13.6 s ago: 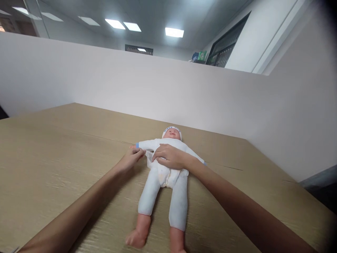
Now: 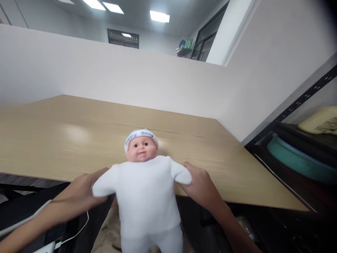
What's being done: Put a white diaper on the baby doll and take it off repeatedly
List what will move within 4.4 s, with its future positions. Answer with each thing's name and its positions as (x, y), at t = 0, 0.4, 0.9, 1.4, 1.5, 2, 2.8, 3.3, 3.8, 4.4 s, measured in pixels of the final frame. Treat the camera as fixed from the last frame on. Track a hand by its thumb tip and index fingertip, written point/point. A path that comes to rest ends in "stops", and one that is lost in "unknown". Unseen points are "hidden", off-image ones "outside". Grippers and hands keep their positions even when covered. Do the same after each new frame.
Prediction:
baby doll in white outfit: (150, 219) (153, 182) (154, 166) (155, 143) (155, 140) (155, 129) (155, 125) stops
left hand: (111, 186)/(119, 173) (128, 165)/(124, 161) (131, 155)/(125, 151) (136, 138)/(132, 133) (137, 136)/(133, 131) (140, 126)/(135, 121) (130, 124)/(127, 122) stops
right hand: (180, 177)/(180, 177) (179, 169)/(181, 167) (178, 161)/(180, 159) (174, 142)/(176, 142) (174, 140)/(175, 138) (171, 130)/(173, 128) (182, 133)/(182, 132) stops

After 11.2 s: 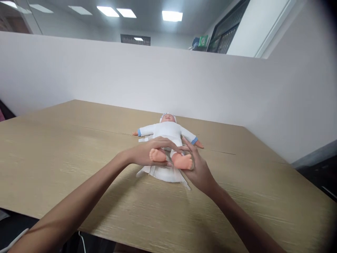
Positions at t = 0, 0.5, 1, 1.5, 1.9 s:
left hand: (172, 165)/(182, 155) (141, 173)/(152, 167) (141, 173)/(154, 168) (151, 180)/(156, 167) (149, 175)/(150, 175)
right hand: (177, 161)/(183, 138) (196, 177)/(182, 174) (191, 176)/(180, 174) (178, 182)/(174, 168) (184, 182)/(176, 179)

